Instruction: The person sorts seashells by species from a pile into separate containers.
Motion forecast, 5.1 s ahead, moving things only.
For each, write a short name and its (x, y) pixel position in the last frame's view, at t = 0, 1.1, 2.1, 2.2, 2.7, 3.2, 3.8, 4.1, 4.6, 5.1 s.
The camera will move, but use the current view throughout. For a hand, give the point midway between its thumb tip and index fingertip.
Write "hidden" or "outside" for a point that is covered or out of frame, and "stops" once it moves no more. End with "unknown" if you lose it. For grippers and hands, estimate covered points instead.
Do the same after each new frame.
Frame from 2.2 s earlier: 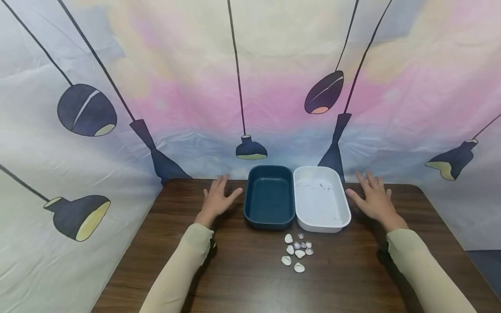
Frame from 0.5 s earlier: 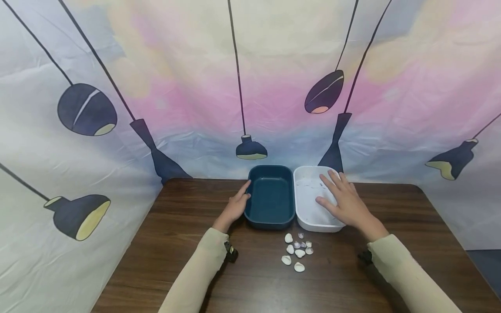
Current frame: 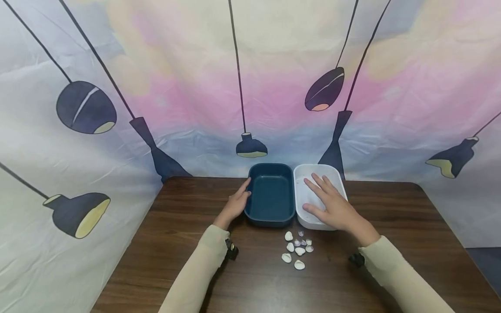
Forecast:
white seashell: (287, 257) (287, 257) (287, 257) (287, 257) (287, 257) (287, 258) (286, 257) (284, 254) (283, 244) (281, 239)
right hand: (299, 193) (273, 228) (270, 257) (271, 259) (277, 261) (280, 261) (277, 261) (277, 257) (275, 247) (272, 242)

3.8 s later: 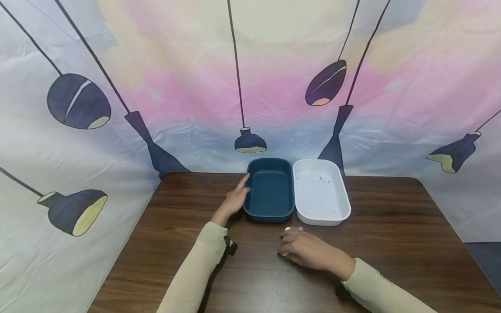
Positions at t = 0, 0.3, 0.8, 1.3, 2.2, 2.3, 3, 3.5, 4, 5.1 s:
white seashell: (285, 254) (284, 250) (282, 240) (281, 236) (279, 220) (279, 217) (271, 202) (268, 199) (266, 196) (263, 192)
right hand: (277, 258) (276, 253) (274, 243) (272, 239) (271, 224) (271, 220) (263, 204) (260, 201) (258, 196) (260, 192)

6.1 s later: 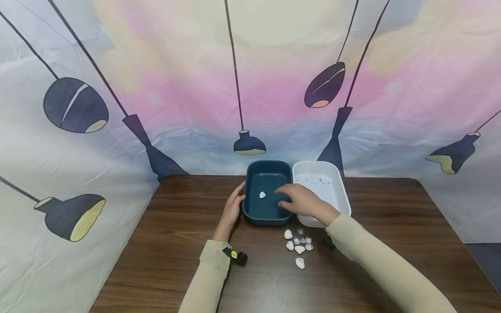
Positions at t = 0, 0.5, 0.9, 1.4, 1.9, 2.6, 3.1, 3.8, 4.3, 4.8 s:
right hand: (270, 198) (273, 199) (274, 202) (275, 208) (276, 218) (275, 230) (276, 233) stops

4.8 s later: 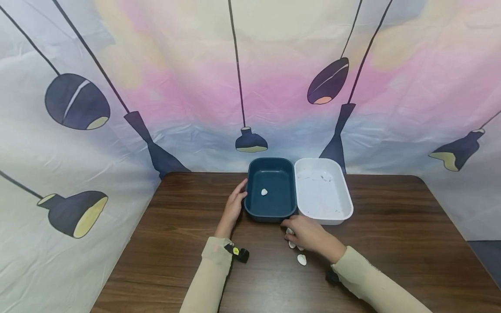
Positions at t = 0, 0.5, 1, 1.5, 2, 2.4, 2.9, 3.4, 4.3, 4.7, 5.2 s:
white seashell: (290, 231) (289, 232) (288, 232) (285, 227) (285, 224) (283, 218) (282, 212) (281, 207) (278, 203) stops
right hand: (278, 234) (277, 235) (276, 235) (274, 230) (273, 226) (272, 221) (271, 214) (269, 208) (266, 204) stops

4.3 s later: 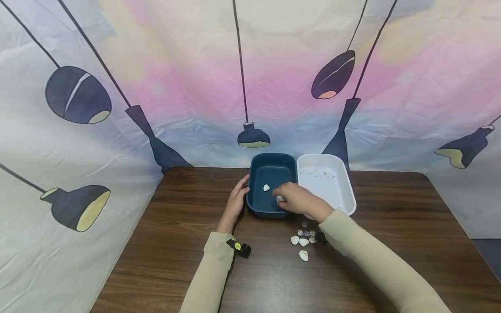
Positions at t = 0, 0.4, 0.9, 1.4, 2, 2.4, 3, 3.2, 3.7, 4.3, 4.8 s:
white seashell: (280, 199) (278, 197) (279, 196) (278, 191) (277, 185) stops
right hand: (268, 200) (266, 200) (269, 199) (267, 193) (269, 195) (270, 200) (273, 207) (275, 209) (276, 219) (276, 231) (279, 240)

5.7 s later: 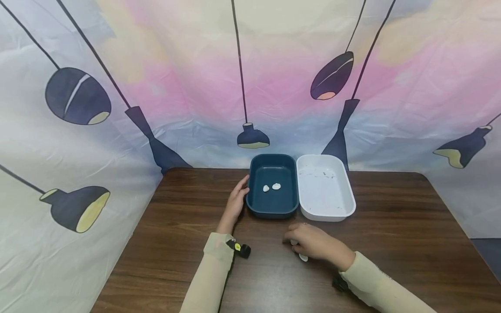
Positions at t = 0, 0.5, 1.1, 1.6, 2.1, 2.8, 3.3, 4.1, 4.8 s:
white seashell: (294, 242) hidden hidden (284, 233) (283, 225) hidden hidden hidden hidden
right hand: (283, 247) (282, 245) (278, 243) (273, 236) (271, 229) (268, 216) (269, 208) (267, 201) (268, 202)

